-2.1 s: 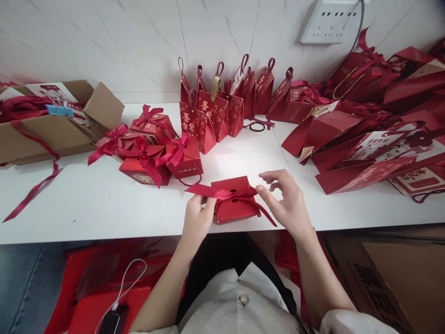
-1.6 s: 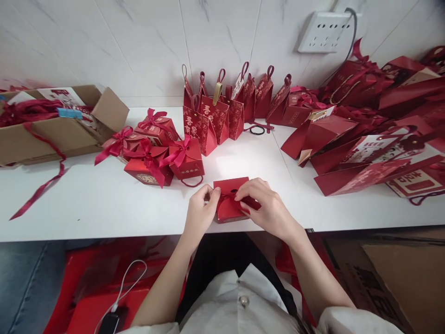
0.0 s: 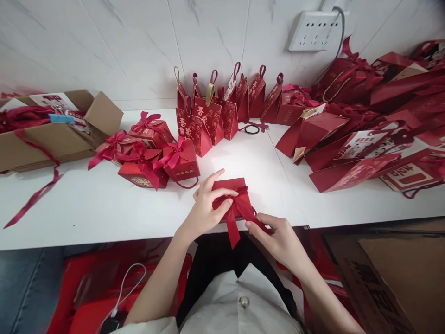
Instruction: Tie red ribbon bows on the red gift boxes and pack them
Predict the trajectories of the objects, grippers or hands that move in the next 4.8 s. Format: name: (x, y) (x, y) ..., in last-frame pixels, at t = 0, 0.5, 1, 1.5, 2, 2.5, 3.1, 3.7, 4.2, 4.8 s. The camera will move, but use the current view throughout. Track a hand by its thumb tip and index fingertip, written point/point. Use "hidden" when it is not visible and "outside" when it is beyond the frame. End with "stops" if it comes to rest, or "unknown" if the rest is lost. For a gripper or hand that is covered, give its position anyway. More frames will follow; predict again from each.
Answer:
left hand: (229, 199)/(238, 197) (234, 201)/(238, 196) (234, 207)/(238, 196) (228, 200)/(230, 184) (214, 191)/(209, 203) (210, 189)/(209, 194) (213, 191)/(216, 195) (220, 197)/(216, 201) (223, 185)/(216, 195) (217, 190)/(217, 186)
right hand: (247, 220)/(261, 237) (243, 228)/(248, 256) (241, 230)/(244, 250) (249, 176)/(255, 197) (245, 193)/(247, 201) (249, 192)/(251, 196) (225, 217)/(219, 206) (227, 217)/(222, 208) stops

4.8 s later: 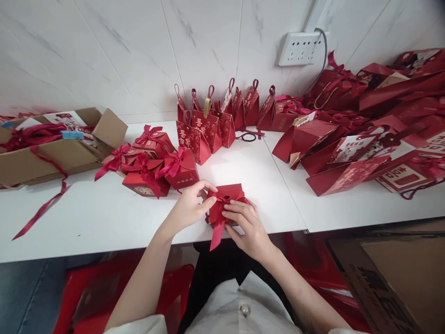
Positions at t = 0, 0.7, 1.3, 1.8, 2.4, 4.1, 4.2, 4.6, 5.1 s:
red gift box with ribbon bow: (228, 204) (226, 205) (227, 205) (227, 204) (228, 205) hidden hidden outside hidden
left hand: (215, 196)/(215, 193) (216, 201)/(210, 202) (211, 196)/(206, 211) (210, 199)/(206, 213) (226, 213)/(209, 190) (269, 187)/(268, 186) (270, 190)/(269, 190) (324, 197)/(330, 198) outside
right hand: (227, 222)/(221, 215) (234, 231)/(226, 218) (243, 192)/(248, 205) (246, 193)/(248, 204) (235, 227)/(237, 174) unknown

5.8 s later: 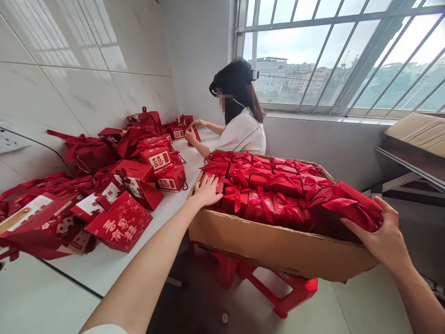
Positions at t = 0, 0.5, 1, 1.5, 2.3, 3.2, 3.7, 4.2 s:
red gift box with ribbon bow: (343, 212) (375, 209) (389, 217) (268, 188) (235, 192) (225, 152) (236, 196) (250, 201)
left hand: (222, 195)/(217, 178) (215, 198)/(216, 182) (211, 195)/(211, 197) (211, 202)/(210, 207) (212, 203)/(212, 193) (126, 301)/(143, 293) (128, 286)/(139, 277) (127, 287)/(137, 277)
right hand: (339, 217)/(373, 197) (366, 218)/(420, 193) (385, 222)/(429, 204) (266, 191)/(270, 167) (236, 187)/(240, 172) (220, 152)/(233, 138) (237, 197)/(242, 179) (252, 206)/(256, 185)

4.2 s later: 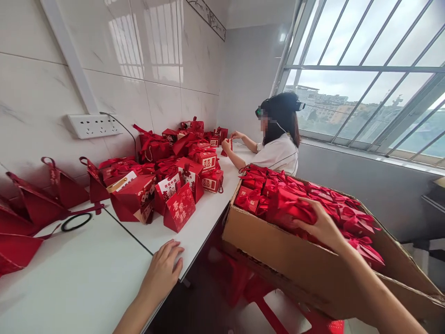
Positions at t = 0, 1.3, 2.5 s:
red gift box with ribbon bow: (292, 212) (386, 250) hidden
left hand: (179, 257)/(183, 252) (179, 257)/(183, 250) outside
right hand: (294, 217)/(299, 199) (399, 249)/(398, 234) (164, 231)/(166, 218)

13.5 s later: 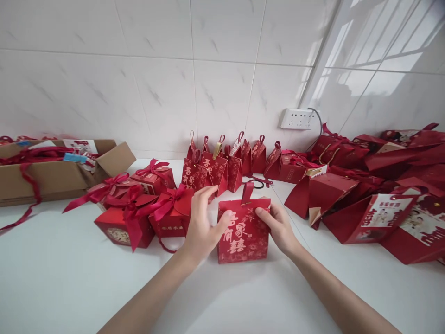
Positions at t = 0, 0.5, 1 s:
red triangular gift box with gold characters and loop: (243, 230) (244, 240) (242, 240)
left hand: (227, 209)/(223, 191) (244, 216)/(246, 219) (244, 212)/(246, 217)
right hand: (254, 205)/(250, 210) (254, 218)/(256, 219) (255, 219)/(259, 217)

